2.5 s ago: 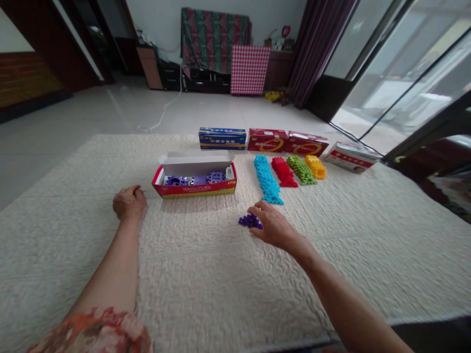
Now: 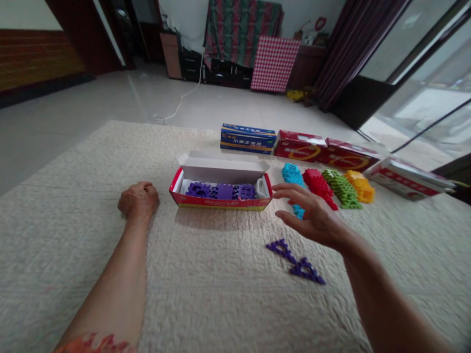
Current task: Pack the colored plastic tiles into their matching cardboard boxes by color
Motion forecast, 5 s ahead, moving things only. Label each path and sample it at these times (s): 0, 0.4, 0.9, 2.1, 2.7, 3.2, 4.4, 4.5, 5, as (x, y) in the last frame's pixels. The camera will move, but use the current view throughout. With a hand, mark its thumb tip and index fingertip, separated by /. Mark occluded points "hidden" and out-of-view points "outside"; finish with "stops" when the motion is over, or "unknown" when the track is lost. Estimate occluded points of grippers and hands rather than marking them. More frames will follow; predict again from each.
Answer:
purple triangular tile: (280, 248) (280, 248) (276, 231) (200, 189) stops
purple triangular tile: (306, 270) (306, 270) (306, 270) (306, 270) (306, 270) (306, 270) (247, 185) (245, 188) (245, 190)
right hand: (279, 211)/(272, 201) (288, 245)/(282, 230) (279, 236)/(273, 227) (204, 190)/(200, 190) (197, 181)/(195, 184) (284, 207)/(281, 211) (252, 187)/(244, 180) (250, 190)/(241, 183) (277, 164)/(275, 158)

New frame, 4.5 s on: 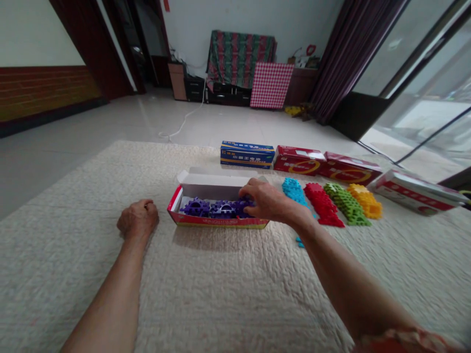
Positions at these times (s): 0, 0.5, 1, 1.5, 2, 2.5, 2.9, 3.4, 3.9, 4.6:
left hand: (147, 206)/(151, 203) (149, 206)/(151, 203) (158, 198)/(158, 193) (169, 189)/(172, 185) (173, 190)/(176, 183) (173, 188)/(176, 186) (166, 184)/(175, 188) (170, 188)/(177, 189) (168, 202)/(178, 186) (172, 203)/(177, 193)
right hand: (248, 207)/(239, 200) (274, 180)/(272, 174) (267, 178)/(262, 178) (272, 173)/(261, 173) (271, 174)/(253, 175) (268, 188)/(261, 185) (270, 198)/(262, 192) (264, 209)/(255, 196) (260, 204)/(253, 198) (259, 209)/(254, 206)

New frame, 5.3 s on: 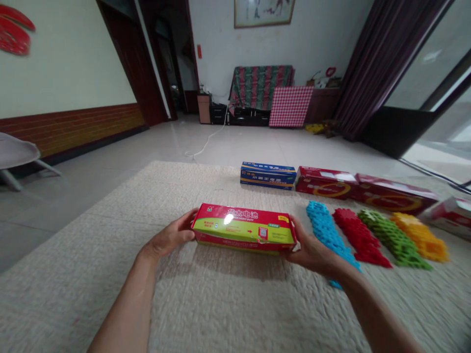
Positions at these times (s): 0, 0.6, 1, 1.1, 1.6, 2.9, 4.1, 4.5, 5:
red and yellow-green cardboard box: (243, 228) (214, 190) (207, 180) (209, 176) stops
blue cardboard box: (268, 176) (268, 176) (268, 176) (268, 176) (268, 176) (275, 182) (284, 280) (280, 258) (271, 237)
left hand: (196, 232)/(203, 211) (192, 198)/(190, 191) (185, 187)/(179, 184) (185, 190)/(176, 188) (202, 194)/(201, 191) (258, 181)/(260, 184) (236, 252)/(238, 232) (234, 243)/(242, 224) (226, 233)/(236, 216)
right hand: (282, 249)/(279, 218) (244, 206)/(242, 196) (239, 199)/(236, 190) (240, 199)/(236, 194) (233, 201)/(231, 194) (275, 184)/(272, 185) (310, 271)/(291, 247) (309, 258)/(292, 238) (303, 243)/(287, 225)

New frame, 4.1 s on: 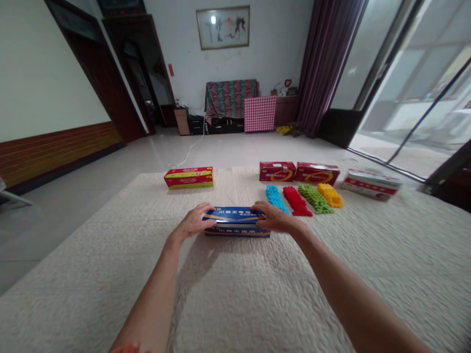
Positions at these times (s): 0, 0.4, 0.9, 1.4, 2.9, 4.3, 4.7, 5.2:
blue cardboard box: (235, 221) (235, 214) (232, 207) (232, 206) (234, 213) (229, 204) stops
left hand: (214, 221)/(215, 210) (212, 216)/(217, 205) (207, 212)/(213, 201) (207, 212)/(215, 201) (205, 196)/(204, 202) (206, 197)/(205, 195) (210, 205)/(209, 192) (199, 201)/(205, 193)
right hand: (259, 222)/(249, 212) (259, 216)/(249, 206) (256, 208)/(247, 200) (254, 204)/(247, 199) (257, 181)/(258, 192) (255, 192)/(256, 195) (259, 197)/(255, 192) (261, 199)/(254, 189)

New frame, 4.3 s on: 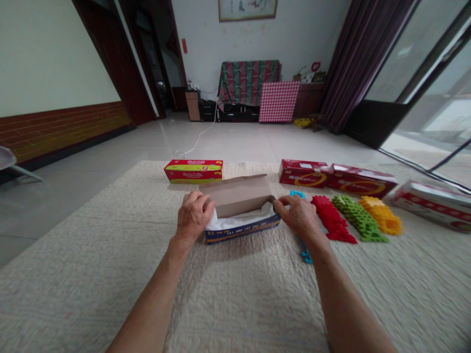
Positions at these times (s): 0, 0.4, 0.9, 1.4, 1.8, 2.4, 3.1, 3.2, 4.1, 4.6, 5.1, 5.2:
left hand: (212, 202)/(211, 198) (217, 213)/(217, 195) (202, 205)/(212, 196) (213, 202)/(219, 198) (212, 194)/(216, 193) (195, 194)/(196, 192) (190, 209)/(192, 206) (189, 213)/(191, 211) stops
right hand: (278, 202)/(278, 204) (282, 209)/(276, 200) (286, 213)/(276, 196) (284, 212)/(276, 203) (283, 205)/(277, 199) (303, 203)/(298, 200) (323, 260)/(312, 249) (322, 261)/(311, 250) (322, 259)/(314, 250) (320, 259)/(313, 252) (319, 259)/(313, 253) (323, 261)/(316, 256)

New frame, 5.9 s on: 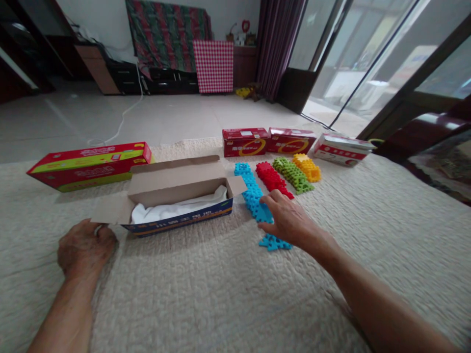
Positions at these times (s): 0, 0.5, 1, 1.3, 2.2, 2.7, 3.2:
blue cardboard box: (180, 207) (180, 207) (180, 207) (180, 207) (176, 203) (171, 218) (164, 219)
light blue solid square tile: (265, 213) (265, 212) (181, 190) (156, 199) (155, 214) (155, 214) (157, 243)
right hand: (263, 221)/(262, 206) (264, 219)/(262, 205) (180, 201)/(178, 183) (155, 211)/(151, 195) (191, 214)/(193, 224) (180, 233)/(176, 236) (169, 236)/(163, 246)

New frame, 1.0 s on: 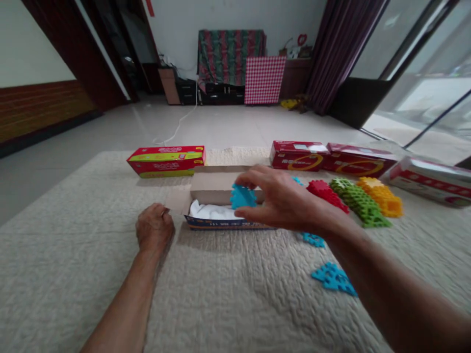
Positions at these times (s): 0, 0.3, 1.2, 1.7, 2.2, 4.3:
blue cardboard box: (224, 209) (224, 209) (231, 208) (231, 222) stops
light blue solid square tile: (244, 197) (215, 200) (210, 213) (210, 213) (210, 241) (212, 235)
right hand: (243, 208)/(241, 189) (213, 210)/(210, 195) (243, 222)/(243, 232) (234, 238)/(230, 240) (220, 238)/(214, 246) (250, 233)/(246, 215)

